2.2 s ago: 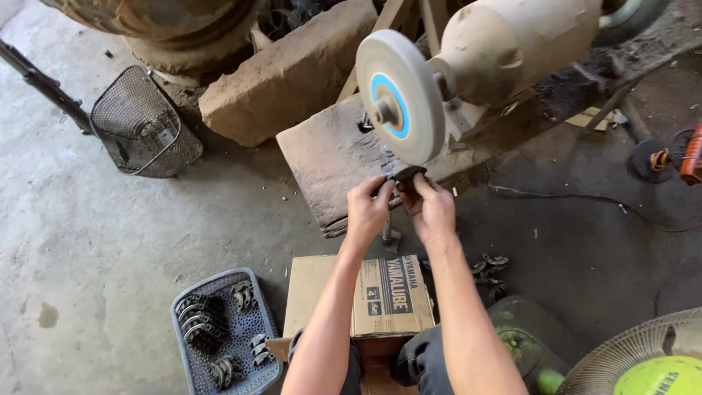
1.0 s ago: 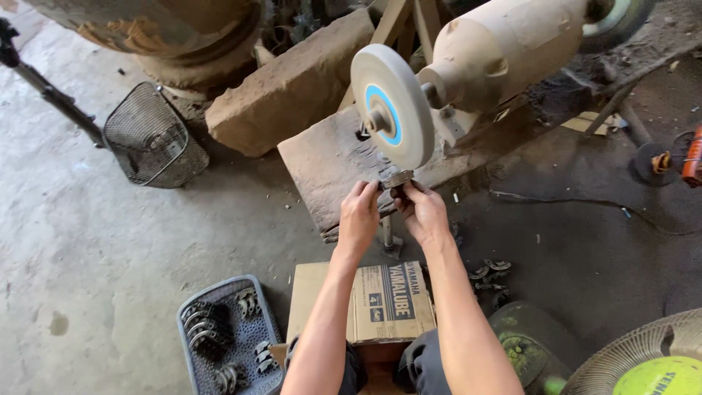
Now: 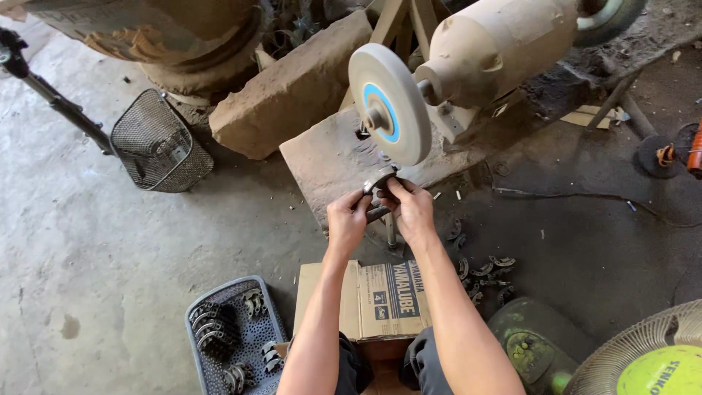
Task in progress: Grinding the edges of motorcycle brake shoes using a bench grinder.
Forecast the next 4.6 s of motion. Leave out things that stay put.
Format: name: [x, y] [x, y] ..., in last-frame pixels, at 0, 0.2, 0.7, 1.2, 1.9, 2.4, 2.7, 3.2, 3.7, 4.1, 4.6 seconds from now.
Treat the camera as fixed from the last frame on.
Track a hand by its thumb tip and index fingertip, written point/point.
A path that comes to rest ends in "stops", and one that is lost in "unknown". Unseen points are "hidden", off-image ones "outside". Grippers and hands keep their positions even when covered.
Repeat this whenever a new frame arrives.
curved brake shoe with grey lining: [378, 179] [377, 180] [344, 197] [235, 292] [212, 287] [194, 284] hidden hidden hidden hidden hidden
left hand: [369, 197]/[367, 194] [367, 196]/[367, 200] [354, 221]/[353, 219] [262, 302]/[261, 291] [228, 279]/[229, 286] [222, 269]/[225, 277] [285, 241]/[288, 245] [470, 263]/[461, 251] [453, 266]/[449, 239] [449, 270]/[444, 244] [455, 270]/[449, 242]
right hand: [393, 180]/[387, 177] [391, 178]/[386, 177] [359, 186]/[351, 186] [259, 268]/[261, 267] [233, 273]/[235, 268] [232, 258]/[236, 255] [292, 243]/[295, 244] [508, 273]/[509, 272] [461, 275]/[464, 278] [478, 291]/[482, 291] [460, 290]/[474, 295]

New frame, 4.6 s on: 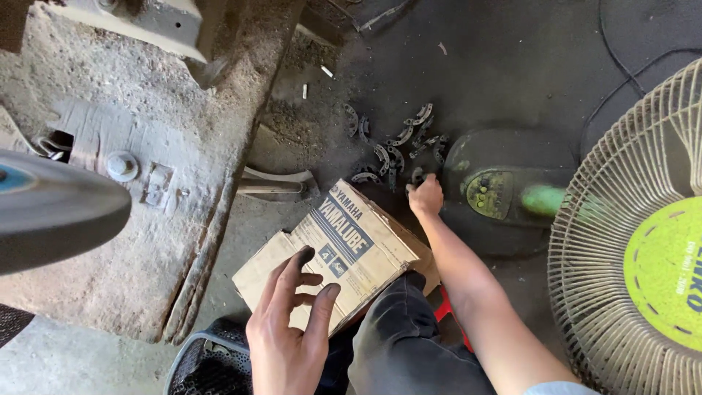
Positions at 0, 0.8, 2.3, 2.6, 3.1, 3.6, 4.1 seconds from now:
curved brake shoe with pale yellowish lining: hidden [369, 137] [184, 198] [183, 202] [183, 200] [179, 202] [174, 197]
left hand: [333, 286]/[304, 245] [339, 318]/[306, 273] [167, 223]/[165, 218] [159, 228]/[152, 225] [163, 224]/[154, 220] [166, 226]/[155, 222] [169, 227]/[159, 222]
right hand: [409, 183]/[426, 177] [362, 147]/[370, 147] [208, 167]/[197, 165] [206, 165]/[195, 164] [208, 162]/[199, 163] [194, 168]/[183, 163] [189, 171]/[179, 163]

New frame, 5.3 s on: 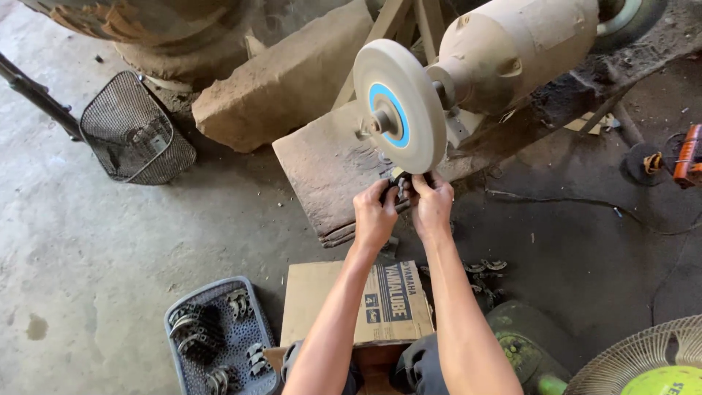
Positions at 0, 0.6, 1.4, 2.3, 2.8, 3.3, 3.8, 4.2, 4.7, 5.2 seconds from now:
curved brake shoe with pale yellowish lining: [399, 178] [398, 176] [386, 176] [390, 173] [392, 174] [385, 174] [388, 172] [381, 178] [387, 174] [391, 174]
left hand: [395, 189]/[391, 186] [393, 193]/[392, 191] [377, 195]/[378, 191] [383, 191]/[382, 192] [383, 191]/[382, 194] [377, 193]/[377, 189] [381, 189]/[380, 187] [368, 196]/[370, 194] [377, 190]/[376, 186] [384, 187]/[382, 178]
right hand: [415, 170]/[412, 163] [410, 171]/[406, 168] [396, 175]/[390, 171] [401, 171]/[397, 166] [402, 173]/[397, 168] [395, 173]/[389, 171] [399, 171]/[392, 173] [390, 181]/[383, 178] [399, 176]/[393, 171] [406, 174]/[400, 167]

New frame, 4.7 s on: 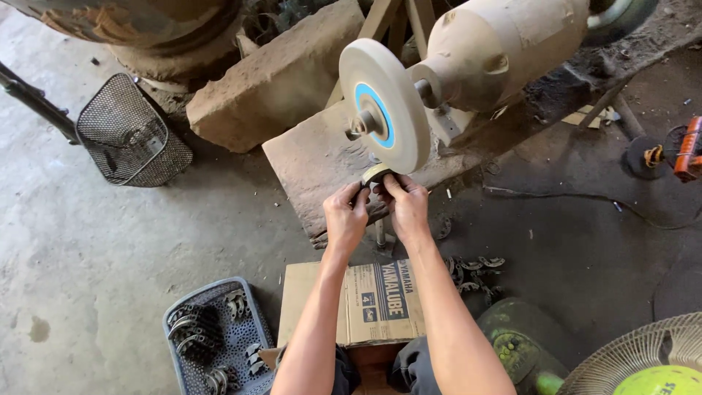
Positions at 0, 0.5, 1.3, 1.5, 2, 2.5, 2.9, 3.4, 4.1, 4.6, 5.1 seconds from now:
curved brake shoe with pale yellowish lining: [376, 174] [380, 174] [387, 177] [388, 178] [386, 180] [394, 175] [411, 175] [382, 177] [396, 177] [384, 177] [383, 175]
left hand: [366, 190]/[365, 186] [373, 187]/[371, 178] [381, 182]/[377, 182] [382, 180]/[380, 179] [384, 185]/[380, 183] [381, 188]/[381, 181] [390, 176]/[391, 179] [380, 194]/[383, 203] [383, 185]/[387, 170] [368, 195]/[371, 186] [370, 194]/[370, 185]
right hand: [388, 176]/[383, 171] [395, 173]/[390, 167] [405, 172]/[399, 169] [407, 171]/[402, 169] [406, 172]/[402, 167] [407, 176]/[401, 170] [420, 176]/[412, 176] [396, 170]/[389, 169] [414, 172]/[405, 169] [396, 174]/[390, 171] [395, 175]/[389, 173]

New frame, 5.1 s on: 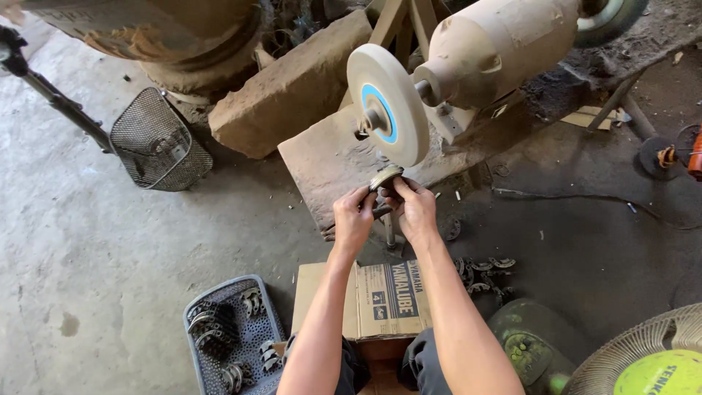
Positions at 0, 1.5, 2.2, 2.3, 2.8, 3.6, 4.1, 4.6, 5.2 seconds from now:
curved brake shoe with pale yellowish lining: [385, 177] [210, 307] [183, 299] [183, 299] hidden hidden hidden hidden hidden
dark curved brake shoe: hidden hidden hidden hidden hidden hidden hidden [484, 268] [482, 228]
left hand: [374, 195]/[373, 186] [232, 303]/[233, 303] [213, 293]/[216, 299] [209, 284]/[213, 286] [409, 249]/[402, 240] [472, 262]/[466, 239] [463, 261]/[458, 241] [459, 256]/[453, 236] [447, 258]/[437, 250]
right hand: [397, 178]/[392, 175] [219, 292]/[221, 283] [219, 282]/[222, 276] [222, 274]/[225, 268] [423, 224]/[417, 228] [483, 282]/[493, 287] [499, 276]/[506, 272] [489, 270]/[486, 274] [489, 239]/[488, 238]

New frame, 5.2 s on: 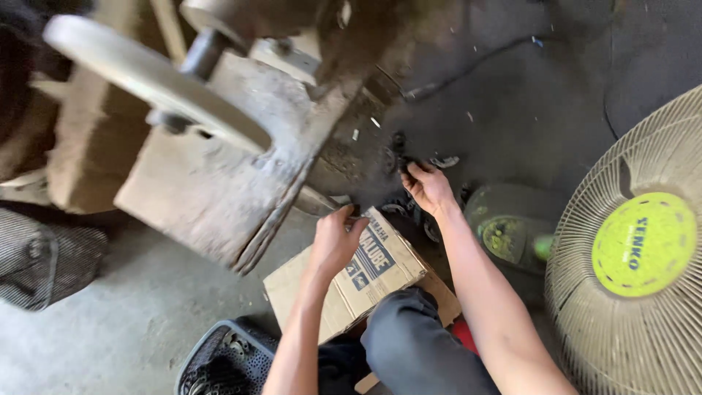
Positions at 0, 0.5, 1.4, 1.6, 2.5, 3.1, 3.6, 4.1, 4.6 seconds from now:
curved brake shoe with dark brown lining: hidden hidden [442, 182] [431, 185] [385, 177] [314, 167] [288, 164] stops
left hand: [365, 219]/[355, 213] [365, 227]/[355, 213] [384, 242]/[372, 214] [382, 236]/[369, 212] [366, 239]/[357, 219] [306, 194]/[304, 194] [283, 182]/[283, 178] [279, 177]/[274, 170] [280, 178]/[274, 169]
right hand: [411, 165]/[410, 163] [403, 196]/[406, 197] [439, 191]/[447, 184] [432, 194]/[441, 184] [378, 182]/[385, 180] [322, 169]/[318, 159] [308, 146]/[300, 148] stops

